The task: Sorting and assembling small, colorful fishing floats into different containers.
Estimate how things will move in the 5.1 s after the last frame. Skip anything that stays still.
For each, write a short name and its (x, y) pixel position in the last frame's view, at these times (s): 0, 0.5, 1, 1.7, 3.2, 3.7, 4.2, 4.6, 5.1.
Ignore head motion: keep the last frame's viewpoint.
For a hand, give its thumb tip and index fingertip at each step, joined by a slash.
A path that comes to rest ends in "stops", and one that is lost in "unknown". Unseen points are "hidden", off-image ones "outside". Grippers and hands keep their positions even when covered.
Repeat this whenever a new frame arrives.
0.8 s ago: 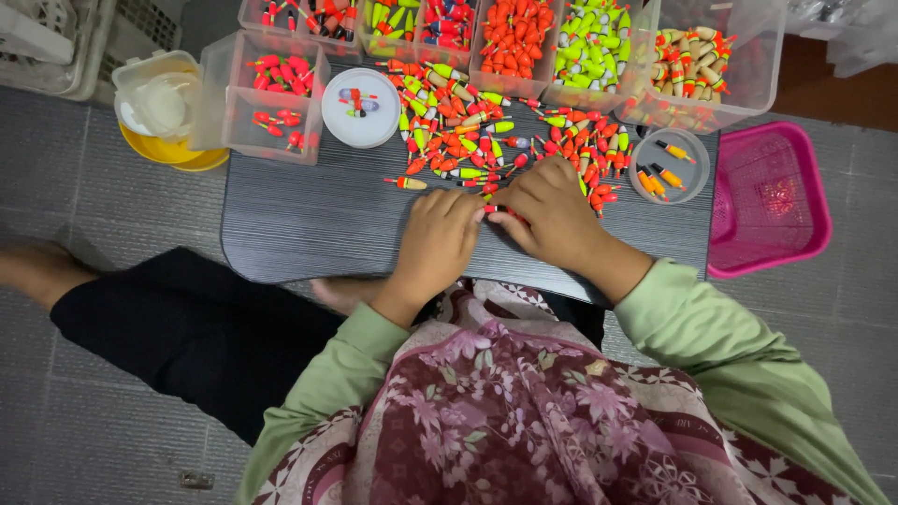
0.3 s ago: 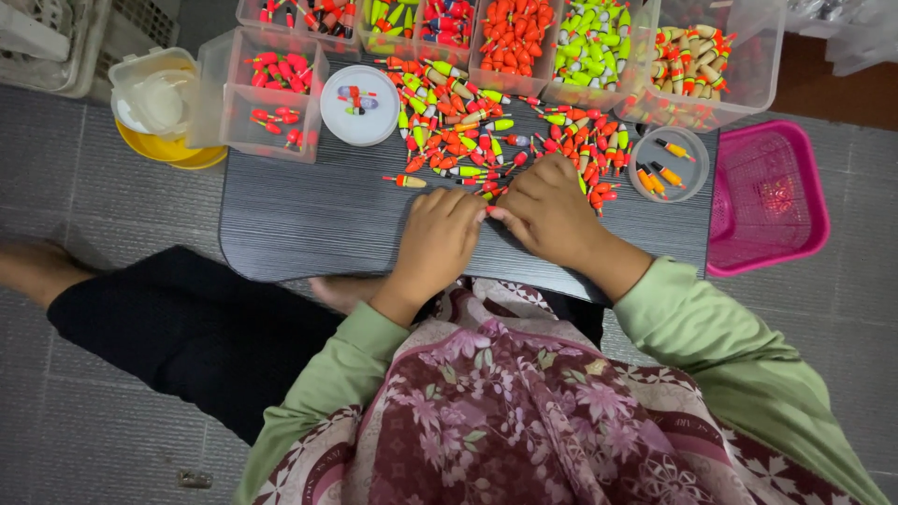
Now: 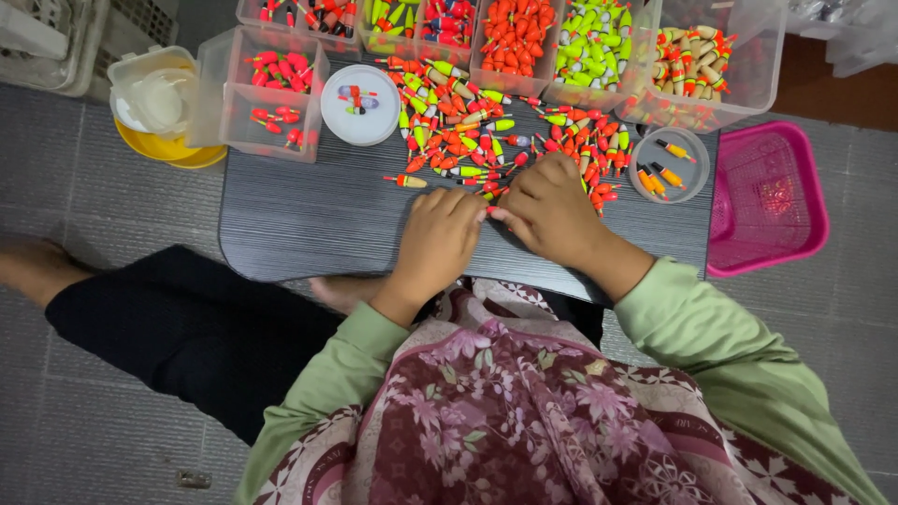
small red and black float: hidden hidden hidden (460, 214) (489, 209) stops
left hand: (479, 213)/(485, 210) (481, 214)/(486, 211) (476, 218)/(485, 208) (363, 72)/(380, 57) (478, 210)/(490, 199) (476, 207)/(483, 207) (483, 212)/(487, 205) stops
right hand: (492, 212)/(504, 204) (491, 211)/(502, 206) (490, 217)/(500, 202) (513, 219)/(524, 211) (495, 213)/(500, 209) stops

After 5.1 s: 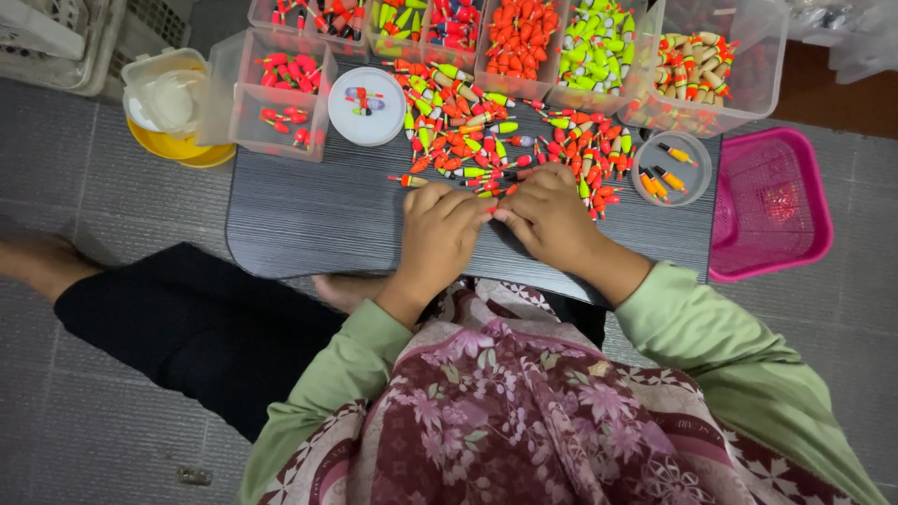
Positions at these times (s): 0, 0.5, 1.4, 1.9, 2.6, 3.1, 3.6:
small red and black float: hidden hidden (466, 216) (466, 216) (472, 218) (492, 202) (493, 209)
left hand: (488, 208)/(491, 203) (493, 215)/(498, 198) (413, 167)/(419, 168) (371, 53)/(353, 27) (474, 183)/(474, 174) (487, 205)/(485, 195) (482, 208)/(488, 201)
right hand: (494, 213)/(501, 211) (497, 214)/(505, 211) (509, 193)/(510, 179) (516, 179)/(515, 169) (522, 181)/(524, 161) (498, 203)/(500, 195) (494, 213)/(497, 208)

